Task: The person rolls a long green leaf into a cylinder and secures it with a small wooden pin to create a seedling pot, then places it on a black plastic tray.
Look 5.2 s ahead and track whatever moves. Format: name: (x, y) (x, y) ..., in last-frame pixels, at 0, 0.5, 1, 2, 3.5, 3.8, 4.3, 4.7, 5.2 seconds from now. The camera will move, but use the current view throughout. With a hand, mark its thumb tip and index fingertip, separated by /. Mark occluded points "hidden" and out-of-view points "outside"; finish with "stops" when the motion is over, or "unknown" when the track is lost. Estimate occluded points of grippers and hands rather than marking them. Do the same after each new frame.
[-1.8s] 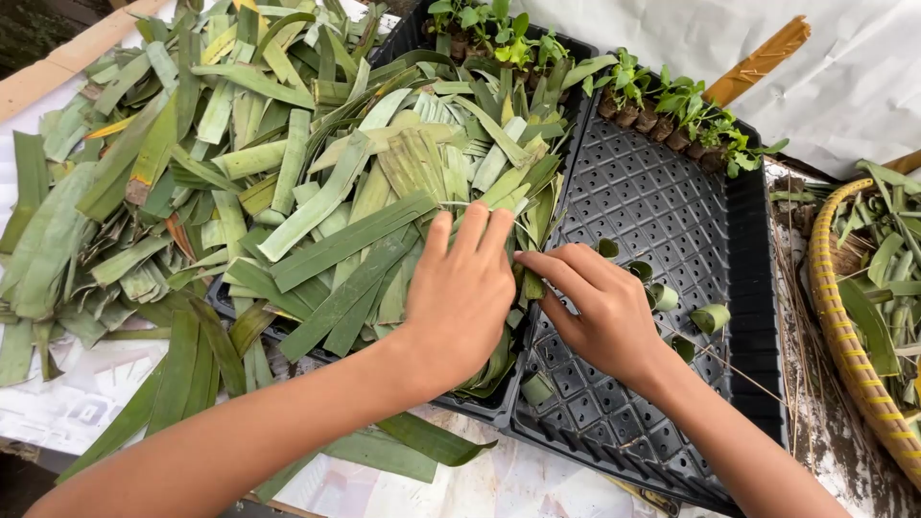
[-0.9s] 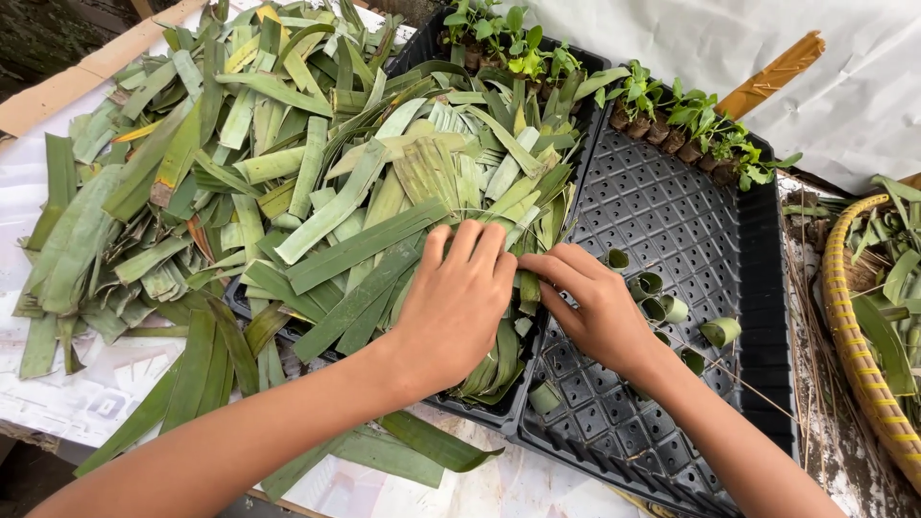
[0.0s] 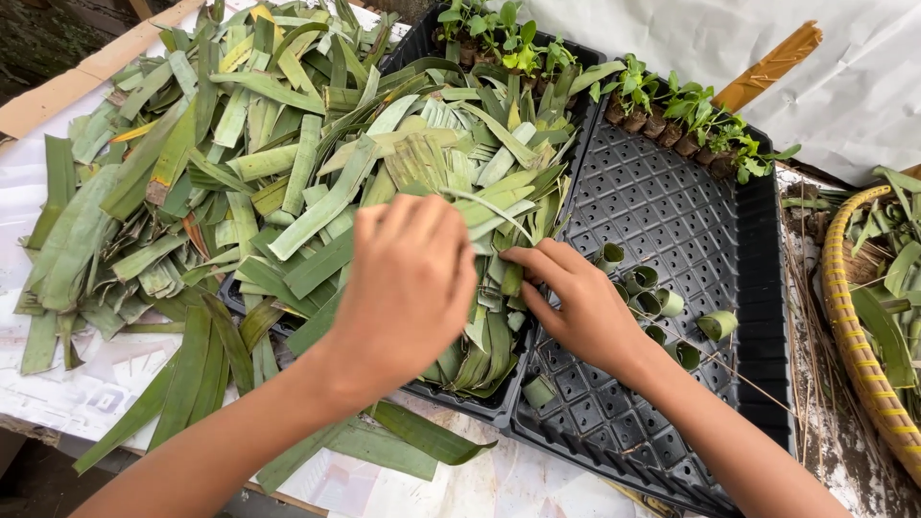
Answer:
green leaf strip (first pot): hidden (498, 227) (584, 243) (654, 320) (673, 326) (675, 324) (686, 317) (707, 317) (702, 314)
left hand: (459, 261)/(461, 256) (430, 209)/(426, 224) (510, 298)/(510, 297) (624, 350)/(629, 356) (676, 318)/(683, 295) (667, 319)/(683, 298) (666, 324)/(692, 302) (684, 320)/(695, 316) (684, 331)/(696, 318)
right hand: (527, 281)/(507, 256) (519, 301)/(505, 251) (606, 226)/(598, 233) (687, 295)/(696, 288) (665, 376)/(693, 334) (691, 340)/(702, 337) (682, 329)/(692, 340) (695, 331)/(702, 339) (691, 325)/(700, 347)

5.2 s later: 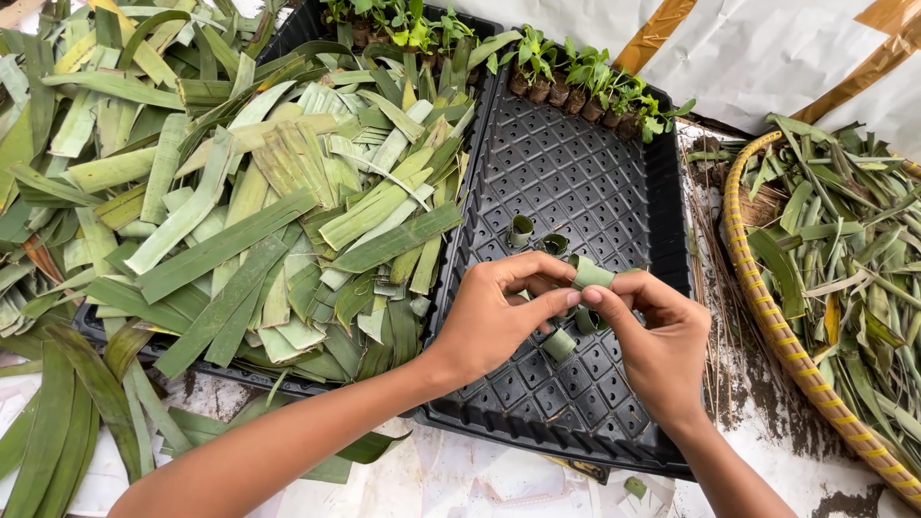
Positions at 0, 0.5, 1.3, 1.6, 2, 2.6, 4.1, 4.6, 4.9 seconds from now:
green leaf strip (first pot): (591, 276) (562, 260) (559, 261) (564, 263) (563, 267) (568, 256) (565, 275) stops
thin wooden stick: hidden (674, 324) (689, 339) (690, 349) (684, 354) hidden hidden hidden (701, 358)
left hand: (574, 295)/(584, 281) (549, 273)/(553, 266) (552, 273)/(553, 271) (554, 280)/(554, 273) (553, 286)/(552, 277) (552, 262)/(562, 251) (552, 267)/(563, 274) stops
right hand: (584, 289)/(594, 309) (575, 298)/(580, 297) (577, 294)/(567, 289) (575, 296)/(570, 304) (570, 290)/(569, 308) (596, 282)/(586, 279) (587, 290)/(582, 287) (593, 290)/(586, 290) (583, 295)/(578, 284)

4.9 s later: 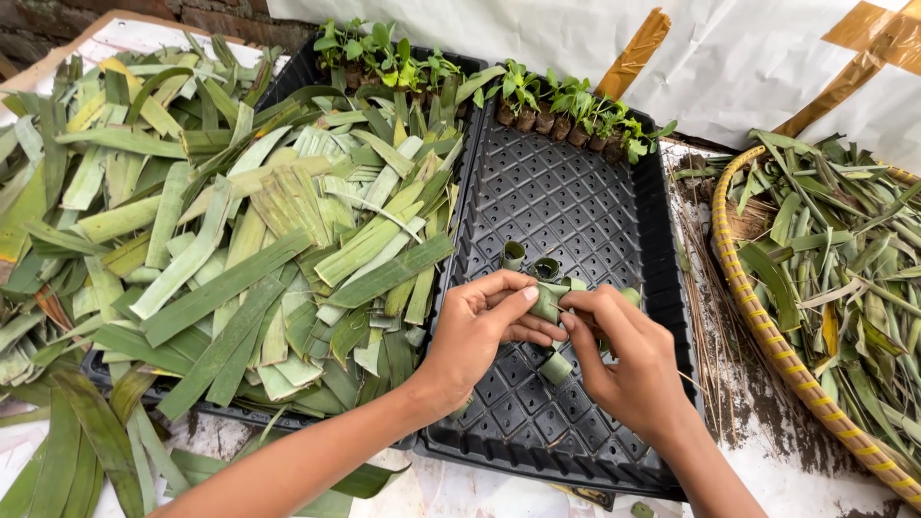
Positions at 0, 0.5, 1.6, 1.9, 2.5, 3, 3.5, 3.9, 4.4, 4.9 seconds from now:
green leaf strip (first pot): (548, 301) (546, 303) (557, 297) (555, 296) (558, 301) (525, 302) (506, 323) hidden hidden hidden
green leaf strip (second pot): (391, 270) (391, 270) (391, 270) (391, 270) (391, 270) (391, 270) (391, 270) (406, 266) (428, 259) (561, 279)
thin wooden stick: (684, 377) (674, 366) (675, 365) (677, 368) (671, 349) (668, 339) (632, 341) (597, 344) stops
left hand: (539, 292)/(551, 300) (536, 294)/(544, 300) (553, 310)/(554, 315) (552, 308)/(556, 313) (552, 320)/(552, 317) (518, 314)/(524, 305) (489, 313)/(503, 309) (357, 322)/(376, 294) (378, 312)/(386, 291) (540, 314)/(533, 330)
right hand: (571, 318)/(565, 307) (573, 314)/(570, 310) (576, 313)/(571, 315) (569, 313)/(567, 312) (582, 317)/(573, 310) (567, 334)/(567, 343) (546, 323)/(549, 322) (439, 270)/(452, 239) (454, 247)/(458, 212) (605, 268)/(624, 254)

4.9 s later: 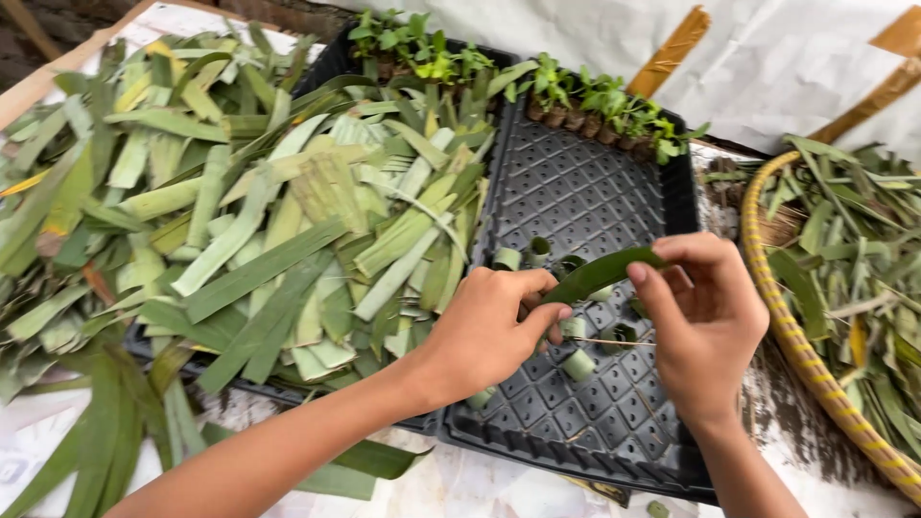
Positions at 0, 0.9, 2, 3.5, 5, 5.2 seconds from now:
green leaf strip (second pot): (593, 275) (613, 290) (604, 275) (610, 267) (623, 273) (625, 281)
thin wooden stick: (616, 342) (616, 342) (616, 342) (616, 342) hidden (740, 385)
left hand: (568, 309)/(560, 324) (604, 288)/(626, 285) (583, 268)/(608, 241) (589, 275)/(603, 269) (609, 288)/(613, 281) (613, 297)/(618, 291)
right hand: (637, 266)/(657, 253) (652, 273)/(654, 253) (597, 307)/(609, 282) (616, 300)/(619, 305) (634, 301)/(620, 296) (633, 304)/(626, 333)

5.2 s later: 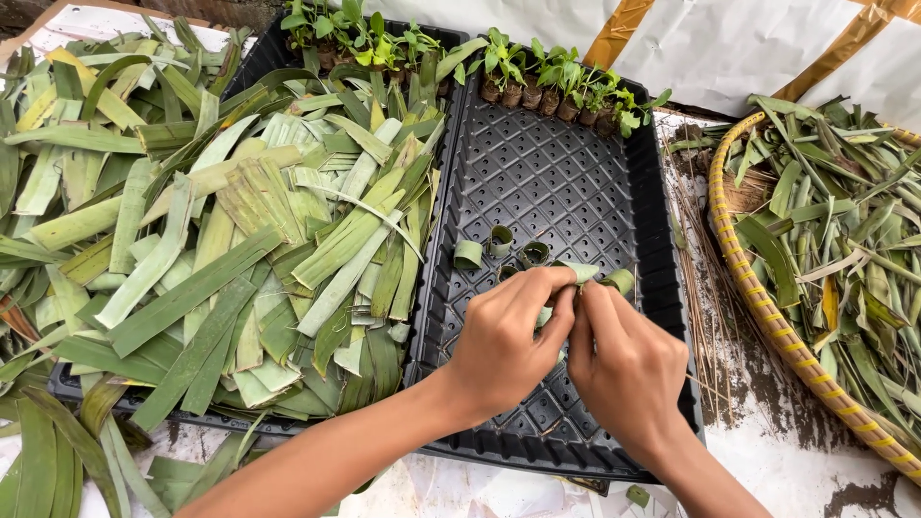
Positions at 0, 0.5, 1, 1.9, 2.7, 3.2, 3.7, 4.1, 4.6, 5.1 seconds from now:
green leaf strip (second pot): (578, 272) (573, 271) (571, 278) (567, 266) (580, 273) (574, 264) (565, 286) (565, 307) (565, 335) hidden
thin wooden stick: (694, 380) hidden hidden hidden hidden hidden hidden hidden hidden (646, 335)
left hand: (568, 290)/(572, 283) (564, 262)/(568, 276) (565, 267)/(571, 280) (560, 277)/(561, 283) (578, 275)/(587, 275) (571, 267)/(579, 267) (543, 275)/(545, 260) (547, 278)/(551, 266) (541, 274)/(549, 270) (368, 262)/(371, 240)
right hand: (591, 294)/(587, 324) (599, 288)/(593, 289) (599, 288)/(589, 291) (579, 279)/(572, 285) (619, 273)/(599, 292) (593, 282)/(599, 267) (594, 295)/(597, 307) (591, 297)/(595, 307) (583, 296)/(583, 300) (493, 307)/(486, 303)

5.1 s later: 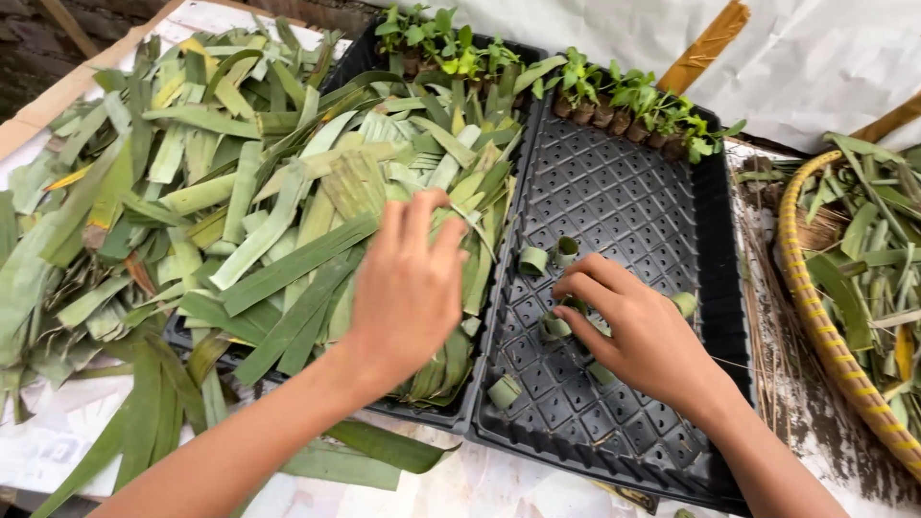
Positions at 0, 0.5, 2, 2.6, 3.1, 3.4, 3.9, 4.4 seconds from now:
green leaf strip (third pot): hidden hidden hidden (470, 246) (485, 239) (527, 255) (620, 288) (665, 323)
left hand: (453, 254)/(458, 234) (396, 273)/(394, 253) (404, 276)/(398, 272) (457, 292)/(423, 272) (408, 246)/(407, 226) (363, 228)/(360, 229) (585, 356)/(588, 339) (662, 343)/(666, 315)
right hand: (565, 310)/(559, 305) (464, 258)/(446, 244) (460, 285)/(459, 260) (486, 245)/(472, 238) (502, 233)/(497, 238) (458, 310)/(450, 280) (641, 275)/(637, 282) (686, 282)/(676, 288)

